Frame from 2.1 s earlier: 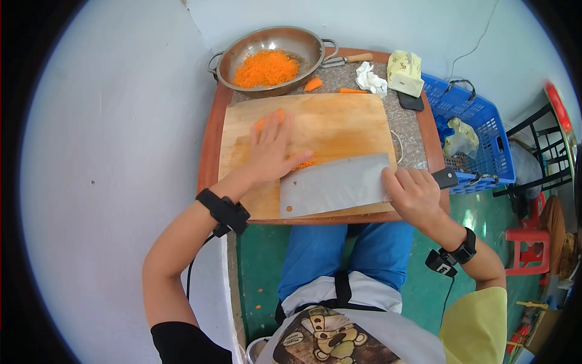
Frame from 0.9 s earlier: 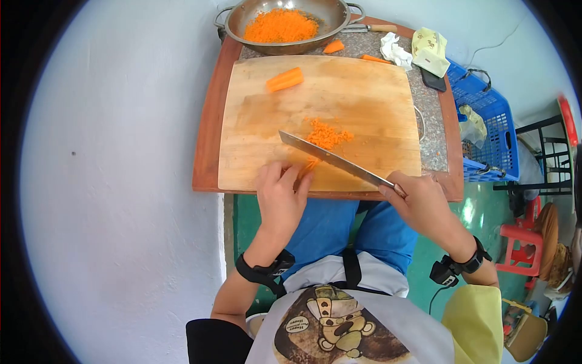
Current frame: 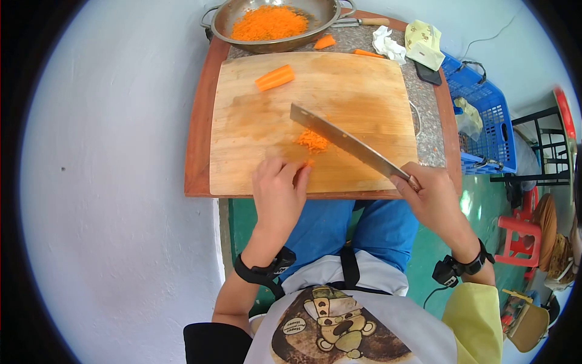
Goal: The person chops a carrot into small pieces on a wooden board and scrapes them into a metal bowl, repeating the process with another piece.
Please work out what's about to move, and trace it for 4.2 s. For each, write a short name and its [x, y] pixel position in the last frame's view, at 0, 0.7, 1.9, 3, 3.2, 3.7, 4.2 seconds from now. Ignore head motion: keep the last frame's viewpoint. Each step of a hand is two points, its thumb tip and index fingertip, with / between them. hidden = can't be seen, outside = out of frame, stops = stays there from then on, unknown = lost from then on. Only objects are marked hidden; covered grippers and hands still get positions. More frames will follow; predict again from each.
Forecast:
steel cleaver with black handle: [350, 144] [336, 172] [371, 147] [324, 168] stops
left hand: [305, 168]/[302, 166] [307, 174]/[305, 174] [307, 176]/[301, 178] [306, 175]/[305, 179] stops
right hand: [398, 178]/[406, 182] [386, 195]/[399, 198] [393, 163]/[397, 166] [381, 181]/[396, 180] [383, 179]/[397, 179] [377, 175]/[389, 171] [384, 178]/[399, 173]

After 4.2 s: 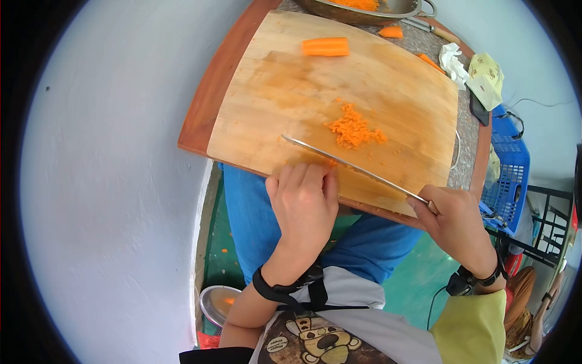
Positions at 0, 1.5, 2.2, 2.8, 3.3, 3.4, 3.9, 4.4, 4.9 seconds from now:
steel cleaver with black handle: [353, 167] [359, 162] [360, 171] [357, 160] [355, 170] [354, 169] [350, 169] [330, 171] [329, 175]
left hand: [329, 171]/[326, 175] [329, 175]/[327, 171] [328, 170]/[329, 168] [324, 173]/[321, 172] [308, 173]/[304, 171] [300, 173]/[296, 170] [313, 182]/[311, 175] [284, 129]/[278, 120] [286, 137]/[286, 139]
right hand: [414, 206]/[431, 207] [416, 203]/[431, 206] [419, 212]/[434, 216] [411, 208]/[428, 210] [412, 214]/[429, 219] [412, 213]/[429, 218] [407, 213]/[424, 219] [389, 207]/[407, 212] [392, 209]/[411, 215]

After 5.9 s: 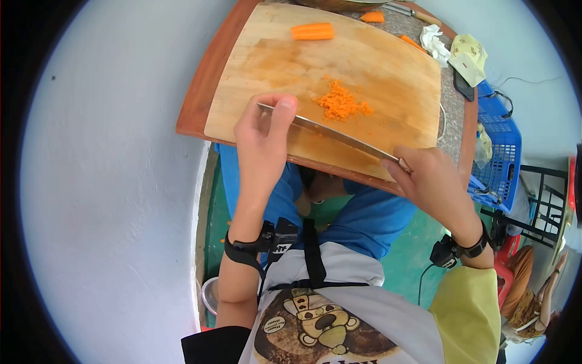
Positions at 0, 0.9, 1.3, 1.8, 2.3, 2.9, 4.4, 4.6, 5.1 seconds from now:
steel cleaver with black handle: [331, 133] [338, 145] [356, 122] [360, 109] [406, 77] [410, 104] [372, 123] [358, 121] [331, 116]
small pile of diced carrot: [340, 102] [340, 102] [340, 102] [340, 102] [340, 102] [340, 102] [340, 102] [330, 102] [306, 97]
left hand: [290, 98]/[289, 103] [276, 118]/[283, 121] [311, 90]/[310, 97] [319, 72]/[314, 76] [408, 154]/[382, 92] [397, 121]/[355, 68] [285, 111]/[256, 72] [297, 115]/[269, 73] [321, 114]/[288, 71]
right hand: [389, 164]/[407, 169] [396, 163]/[407, 164] [406, 152]/[422, 155] [410, 142]/[424, 146] [418, 145]/[413, 161] [417, 166]/[416, 184] [373, 158]/[363, 179] [362, 155]/[353, 179] [332, 152]/[325, 174]

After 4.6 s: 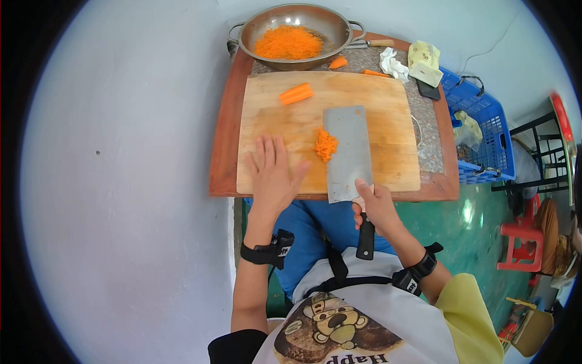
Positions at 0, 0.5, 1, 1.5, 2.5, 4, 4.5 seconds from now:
steel cleaver with black handle: [348, 155] [328, 157] [330, 158] [330, 14] [332, 4] [358, 121] [351, 139]
small pile of diced carrot: [325, 146] [306, 147] [312, 145] [302, 22] hidden hidden hidden
left hand: [304, 163]/[275, 136] [320, 158]/[288, 132] [306, 137]/[294, 118] [281, 18]/[269, 16] [312, 52]/[297, 19] [249, 90]/[255, 94] [240, 130]/[250, 130]
right hand: [357, 178]/[357, 198] [336, 183]/[335, 200] [344, 178]/[341, 196] [341, 32]/[347, 42] [348, 27]/[353, 35] [394, 148]/[398, 145] [396, 171]/[401, 171]

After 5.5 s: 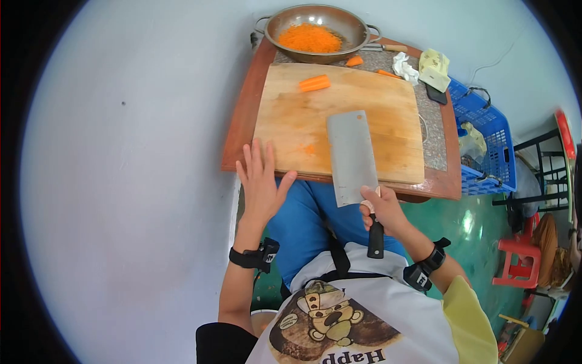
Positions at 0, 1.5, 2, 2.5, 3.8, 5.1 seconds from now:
steel cleaver with black handle: [352, 158] [322, 158] [318, 158] [315, 158] [362, 9] [394, 134]
right hand: [362, 187]/[362, 196] [330, 187]/[328, 195] [327, 186]/[327, 194] [326, 184]/[325, 193] [377, 28]/[385, 35] [433, 152]/[438, 147]

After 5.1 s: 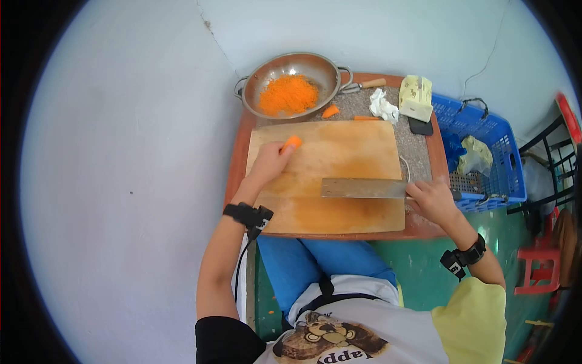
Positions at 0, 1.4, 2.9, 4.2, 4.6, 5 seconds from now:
steel cleaver with black handle: [366, 188] [360, 187] [332, 198] stops
large peeled carrot piece: [291, 144] [330, 210] [328, 198] stops
left hand: [296, 149]/[287, 158] [319, 218]/[319, 203] [296, 187]/[306, 196] [282, 190]/[298, 201] stops
right hand: [409, 199]/[413, 194] [398, 197]/[393, 187] [380, 205]/[374, 196] [378, 210]/[374, 201] [377, 210]/[374, 203] [380, 211]/[368, 200]

